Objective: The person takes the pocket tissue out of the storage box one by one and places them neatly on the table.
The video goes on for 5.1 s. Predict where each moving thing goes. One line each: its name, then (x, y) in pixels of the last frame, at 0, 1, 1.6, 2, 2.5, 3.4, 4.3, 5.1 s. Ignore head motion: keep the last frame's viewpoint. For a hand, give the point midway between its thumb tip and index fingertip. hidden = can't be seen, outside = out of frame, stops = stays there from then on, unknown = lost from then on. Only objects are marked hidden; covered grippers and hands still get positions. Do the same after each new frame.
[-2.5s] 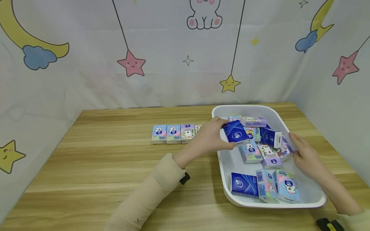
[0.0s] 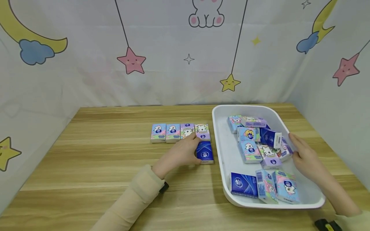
light blue cartoon tissue pack: (250, 151) (250, 151) (250, 151) (250, 151) (250, 151) (255, 153) (254, 153) (237, 140)
left hand: (198, 151) (197, 151) (203, 142) (223, 138) (236, 146) (242, 158) (243, 156) (227, 138)

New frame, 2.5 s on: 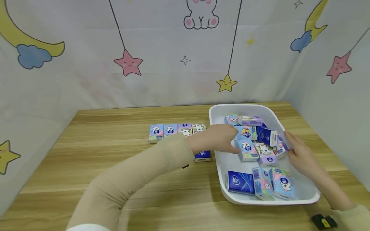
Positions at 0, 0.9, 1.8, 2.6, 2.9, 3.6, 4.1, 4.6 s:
light blue cartoon tissue pack: (247, 150) (250, 151) (249, 150) (232, 137) (222, 138) (203, 140) (194, 142) (187, 146)
left hand: (233, 145) (239, 157) (240, 155) (224, 137) (214, 138) (198, 140) (189, 141) (182, 146)

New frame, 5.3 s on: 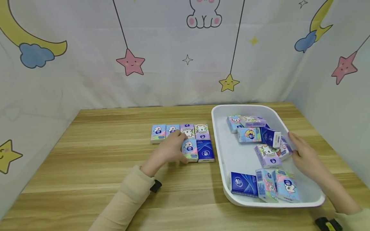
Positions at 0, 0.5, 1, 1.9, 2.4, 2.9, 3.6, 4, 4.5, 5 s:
left hand: (185, 149) (185, 150) (185, 150) (187, 147) (202, 139) (218, 140) (251, 145) (257, 161) (263, 161) (261, 162)

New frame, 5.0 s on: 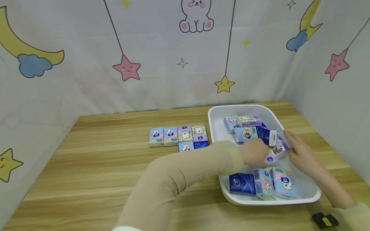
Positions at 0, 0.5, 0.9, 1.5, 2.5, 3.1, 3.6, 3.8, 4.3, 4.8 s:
purple cartoon tissue pack: (269, 157) (267, 157) (254, 153) (234, 142) (185, 139) (176, 147) (172, 149) stops
left hand: (259, 160) (257, 161) (243, 158) (226, 141) (181, 139) (171, 146) (167, 148) (166, 149) stops

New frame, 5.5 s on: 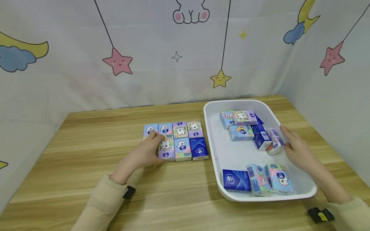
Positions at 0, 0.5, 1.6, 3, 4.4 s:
left hand: (162, 149) (161, 149) (176, 140) (251, 128) (262, 140)

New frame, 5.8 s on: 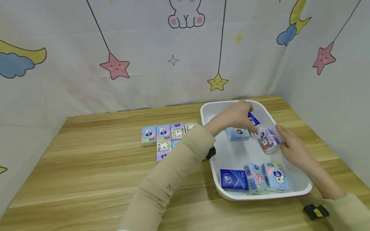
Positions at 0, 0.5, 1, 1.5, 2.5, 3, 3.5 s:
dark blue tissue pack: (253, 124) (239, 126) (215, 128) (193, 132) (154, 147) (146, 151) (146, 152)
left hand: (250, 121) (236, 123) (213, 126) (190, 130) (151, 144) (141, 149) (142, 151)

